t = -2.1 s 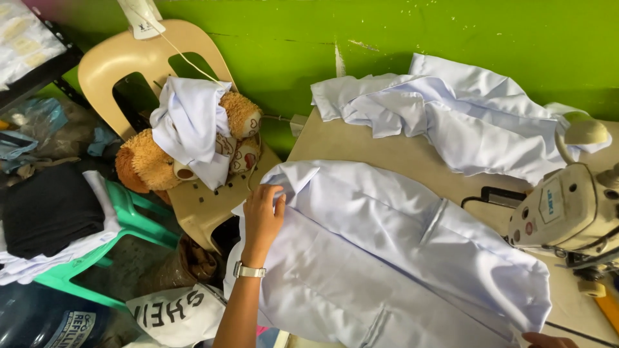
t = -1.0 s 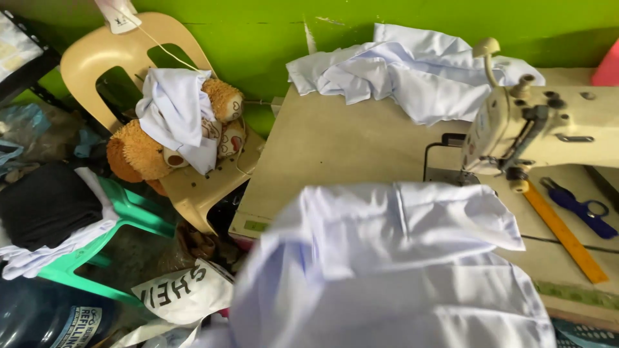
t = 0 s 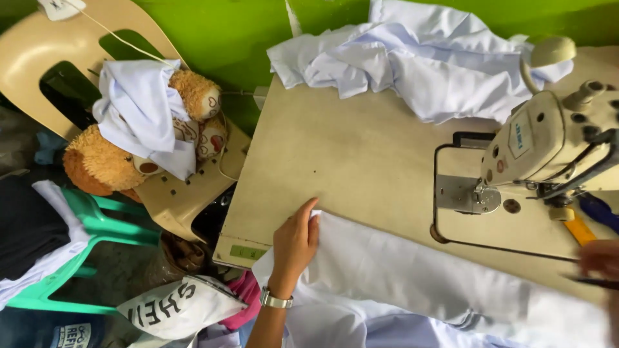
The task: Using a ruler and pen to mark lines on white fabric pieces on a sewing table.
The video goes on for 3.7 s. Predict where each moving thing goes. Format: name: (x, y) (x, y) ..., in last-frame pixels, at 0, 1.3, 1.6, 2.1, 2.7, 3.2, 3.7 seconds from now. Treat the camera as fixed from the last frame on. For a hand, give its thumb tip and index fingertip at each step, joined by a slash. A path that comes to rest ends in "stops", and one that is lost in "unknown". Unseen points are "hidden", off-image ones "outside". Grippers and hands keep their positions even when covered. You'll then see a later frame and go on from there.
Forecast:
white shirt: (426, 285) (376, 278) (377, 281) (382, 280) (389, 281) (415, 291) (411, 290)
black pen: (592, 281) (377, 232) (379, 230) (431, 249) (432, 247) (491, 271) (476, 272)
left hand: (316, 217)/(315, 200) (302, 221)/(305, 216) stops
right hand: (603, 289)/(582, 252) (357, 229)/(367, 235) (360, 228)/(369, 234) (408, 242)/(417, 251) (408, 239)/(416, 249) (462, 259)/(466, 268) (450, 262)/(461, 272)

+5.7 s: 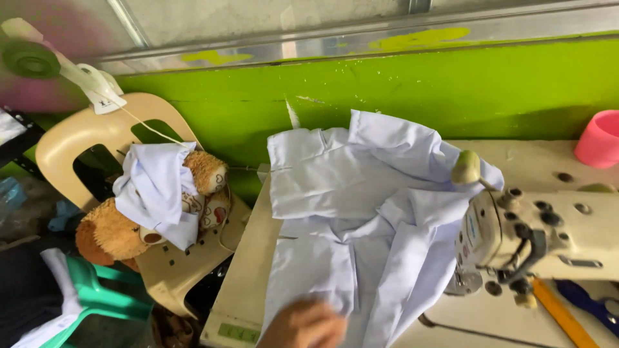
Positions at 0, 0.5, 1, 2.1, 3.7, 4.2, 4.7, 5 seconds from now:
white shirt: (372, 217) (367, 215) (311, 238) (345, 266) hidden outside outside outside
black pen: hidden hidden outside hidden hidden hidden hidden (342, 296)
left hand: (338, 259)/(338, 244) (381, 140)/(380, 141) (208, 287)/(206, 285) (260, 318)/(264, 313) unknown

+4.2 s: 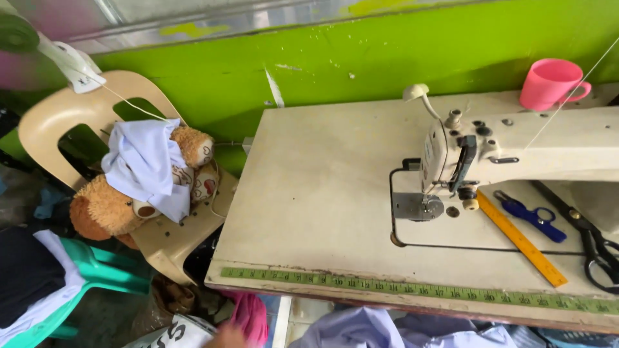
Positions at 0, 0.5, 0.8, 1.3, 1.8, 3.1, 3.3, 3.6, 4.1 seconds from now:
white shirt: (353, 331) (399, 286) (378, 285) (363, 283) (403, 296) (356, 280) (341, 278) (334, 279) (334, 284)
black pen: hidden hidden (336, 229) (339, 224) hidden (314, 221) (313, 229) (313, 232) (311, 235)
left hand: (263, 316)/(242, 297) (302, 231)/(301, 235) (296, 232)/(294, 236) (295, 254)/(295, 236) (311, 254)/(307, 230) (298, 250)/(294, 229) (287, 251)/(282, 231) (282, 251)/(279, 230) (288, 253)/(282, 234)

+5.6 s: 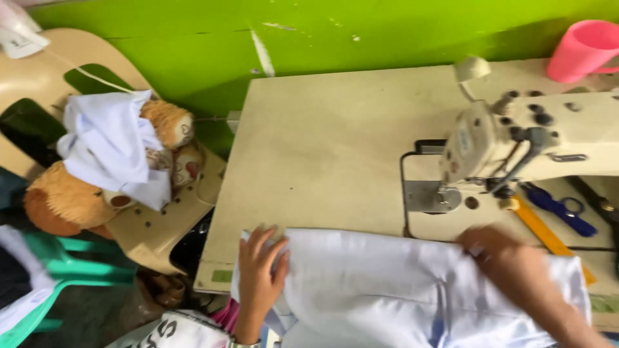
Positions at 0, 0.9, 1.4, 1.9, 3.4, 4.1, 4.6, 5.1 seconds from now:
white shirt: (397, 288) (377, 289) (357, 287) stops
orange ruler: (544, 233) (435, 245) (377, 251) (372, 248) stops
black pen: hidden hidden (389, 260) (385, 258) (360, 233) (350, 238) (420, 246) (401, 243)
left hand: (285, 253)/(287, 242) (295, 266)/(294, 252) (312, 265)/(304, 245) stops

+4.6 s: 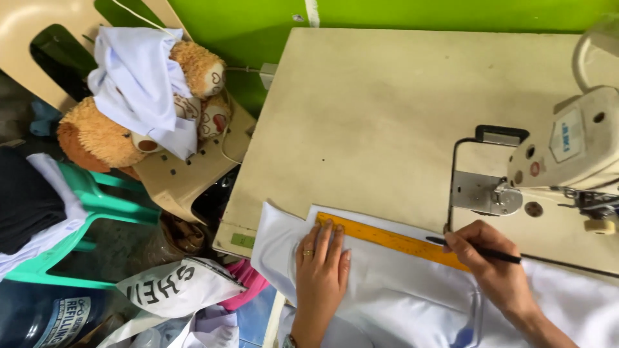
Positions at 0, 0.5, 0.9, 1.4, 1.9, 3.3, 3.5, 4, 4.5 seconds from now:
orange ruler: (426, 251) (419, 246) (419, 245) (420, 245) (420, 245) (405, 251) stops
black pen: (474, 250) (449, 242) (445, 245) (503, 259) (506, 262) (502, 264) (571, 274) (566, 283) (562, 283)
left hand: (349, 252)/(342, 230) (348, 252)/(342, 228) (348, 252)/(341, 228) (348, 252)/(342, 227) (349, 251)/(342, 226) (335, 260)/(329, 235) stops
right hand: (449, 238)/(449, 248) (428, 234)/(436, 243) (425, 236)/(435, 246) (479, 246)/(483, 255) (480, 249)/(491, 260) (481, 251)/(485, 258) (542, 258)/(540, 265) (533, 265)/(538, 276) (529, 262)/(539, 279)

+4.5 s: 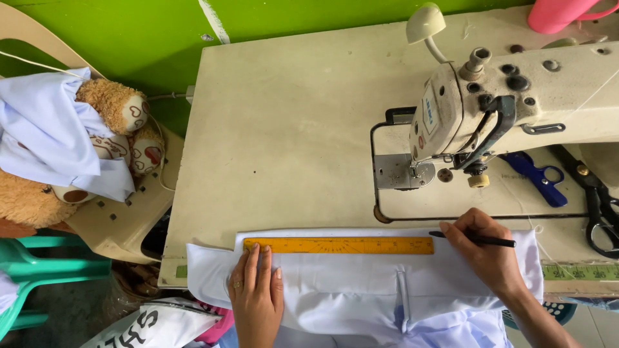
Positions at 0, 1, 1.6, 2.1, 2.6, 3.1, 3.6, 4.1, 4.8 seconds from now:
orange ruler: (339, 246) (338, 244) (358, 241) (544, 256) (539, 248) (550, 242) (586, 240) (583, 239) (574, 242)
black pen: (473, 239) (476, 235) (391, 247) outside (595, 258) (572, 243) (543, 225) (534, 230) (591, 238)
left hand: (277, 271)/(267, 248) (276, 270)/(267, 248) (279, 271)/(264, 246) (402, 278)/(402, 257) (466, 277)/(463, 255) stops
right hand: (445, 227)/(456, 240) (453, 223)/(459, 235) (402, 245)/(396, 237) (593, 276)/(578, 246) (582, 265)/(564, 233) outside/(606, 211) (505, 219)/(514, 230) (499, 224)/(513, 235) (565, 226)/(548, 229)

